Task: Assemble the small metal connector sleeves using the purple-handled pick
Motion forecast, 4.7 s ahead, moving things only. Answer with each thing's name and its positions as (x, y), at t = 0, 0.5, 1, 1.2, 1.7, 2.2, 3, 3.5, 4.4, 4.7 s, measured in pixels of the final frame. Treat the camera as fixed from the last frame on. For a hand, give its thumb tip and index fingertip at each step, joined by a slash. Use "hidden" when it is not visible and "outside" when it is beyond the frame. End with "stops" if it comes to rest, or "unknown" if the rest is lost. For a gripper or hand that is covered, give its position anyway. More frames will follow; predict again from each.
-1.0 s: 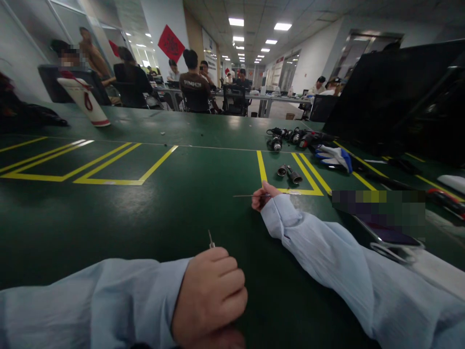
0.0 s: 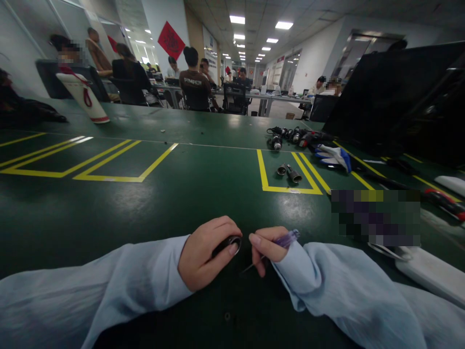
metal connector sleeve: (231, 242) (222, 224) (240, 256) (240, 252) (233, 239) (242, 245) (234, 226) (237, 230) stops
purple-handled pick: (276, 247) (277, 245) (281, 239) (281, 245) (277, 240) (280, 239) (291, 278) (279, 283) stops
left hand: (235, 245)/(243, 243) (240, 254)/(249, 249) (239, 266)/(254, 251) (237, 259)/(254, 246) (234, 250)/(248, 241) (239, 243)/(255, 232) (235, 236)/(243, 212) (237, 237)/(245, 221) (236, 236)/(246, 223) (236, 237)/(248, 223)
right hand: (250, 235)/(255, 268) (249, 233)/(258, 262) (257, 222)/(265, 254) (253, 230)/(260, 259) (252, 226)/(259, 255) (255, 222)/(262, 252) (263, 265)/(266, 278) (248, 261)/(255, 268) stops

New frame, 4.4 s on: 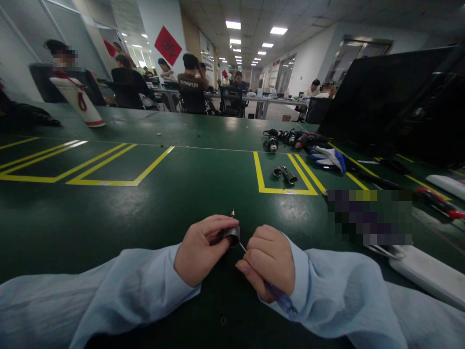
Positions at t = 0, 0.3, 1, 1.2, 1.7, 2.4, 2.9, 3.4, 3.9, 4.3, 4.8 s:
metal connector sleeve: (232, 235) (233, 235) (234, 236) (235, 236) (236, 235) (236, 236) (233, 234) (227, 220) (227, 218) (228, 222) (229, 223)
purple-handled pick: (271, 286) (271, 287) (267, 292) (269, 289) (272, 285) (270, 288) (281, 300) (213, 337) (268, 269) (286, 227) (280, 229)
left hand: (231, 240)/(242, 226) (232, 240)/(243, 227) (231, 241)/(241, 225) (233, 242)/(243, 224) (233, 242)/(243, 222) (229, 240)/(244, 221) (227, 236)/(244, 225) (226, 223)/(234, 210) (225, 221)/(233, 208) (227, 223)/(234, 210) (228, 225)/(237, 213)
right hand: (240, 264)/(251, 273) (241, 265)/(252, 273) (235, 268)/(247, 274) (238, 265)/(249, 272) (241, 263)/(249, 271) (237, 267)/(246, 271) (244, 279)/(248, 288) outside (253, 267)/(248, 269) (267, 226)/(261, 241) (260, 233)/(263, 253)

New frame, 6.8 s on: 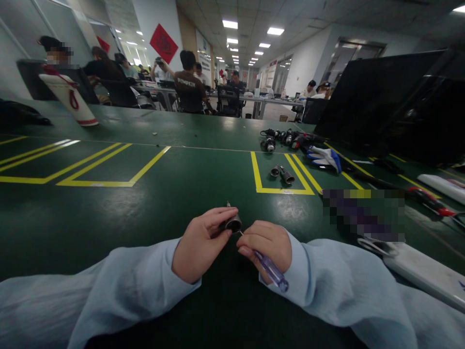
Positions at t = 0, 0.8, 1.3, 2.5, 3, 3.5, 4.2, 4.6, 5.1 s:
purple-handled pick: (264, 262) (264, 261) (261, 266) (259, 282) (259, 278) (269, 261) (262, 267) stops
right hand: (240, 250)/(237, 251) (242, 248)/(240, 251) (239, 252)/(238, 253) (236, 258)/(238, 260) (237, 257)/(238, 258) (244, 250)/(243, 258) (240, 250)/(239, 254) stops

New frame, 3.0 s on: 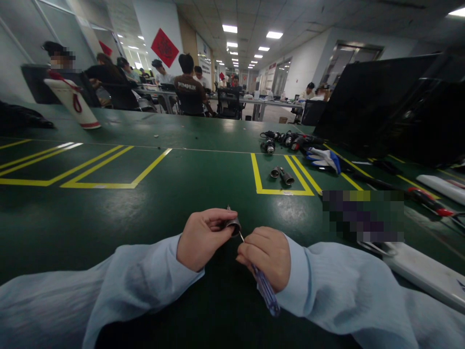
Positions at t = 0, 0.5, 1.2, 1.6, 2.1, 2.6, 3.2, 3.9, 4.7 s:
purple-handled pick: (259, 276) (269, 259) (262, 266) (264, 267) (263, 267) (263, 269) (270, 257) (264, 270) (285, 239)
right hand: (238, 255)/(239, 257) (245, 248)/(244, 257) (241, 248)/(240, 253) (241, 252)/(240, 256) (241, 254)/(240, 256) (240, 253)/(239, 257) (245, 246)/(243, 255) (239, 255)/(238, 261) (256, 234)/(271, 263)

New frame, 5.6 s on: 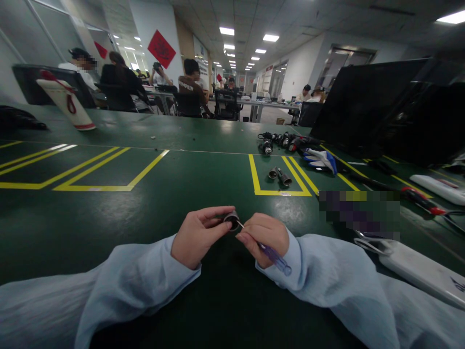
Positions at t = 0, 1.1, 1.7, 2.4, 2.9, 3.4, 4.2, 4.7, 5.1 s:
metal connector sleeve: (231, 221) hidden (212, 185) (223, 195) (223, 195) (223, 194) (223, 194) (221, 192) (208, 188)
purple-handled pick: (267, 250) (244, 214) (261, 200) (245, 216) (244, 217) (244, 215) (244, 213) (255, 203) (252, 211)
right hand: (240, 238)/(241, 246) (223, 206)/(228, 221) (240, 190)/(237, 208) (231, 208)/(222, 211) (231, 208)/(222, 210) (231, 207)/(222, 209) (231, 205)/(222, 208) (239, 197)/(230, 202) (237, 208)/(232, 206)

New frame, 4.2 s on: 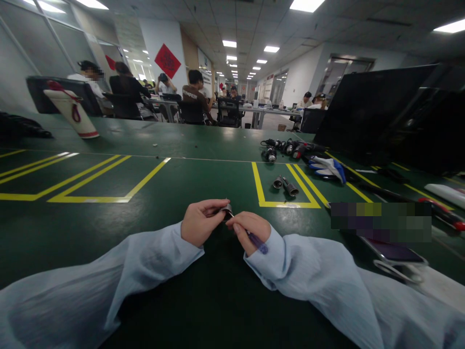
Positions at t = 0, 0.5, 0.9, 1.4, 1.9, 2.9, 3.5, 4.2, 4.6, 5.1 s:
metal connector sleeve: (227, 211) (224, 209) (210, 204) (210, 212) (211, 217) stops
purple-handled pick: (251, 237) (264, 225) (261, 236) (252, 230) (243, 226) (238, 220) stops
left hand: (229, 215)/(230, 203) (225, 215)/(232, 200) (227, 212)/(219, 201) (226, 214)/(215, 217) (226, 217)/(215, 221) stops
right hand: (236, 227)/(225, 230) (246, 217)/(234, 223) (243, 231)/(238, 229) (241, 228)/(225, 229) (236, 226)/(229, 226) (239, 221)/(229, 219) stops

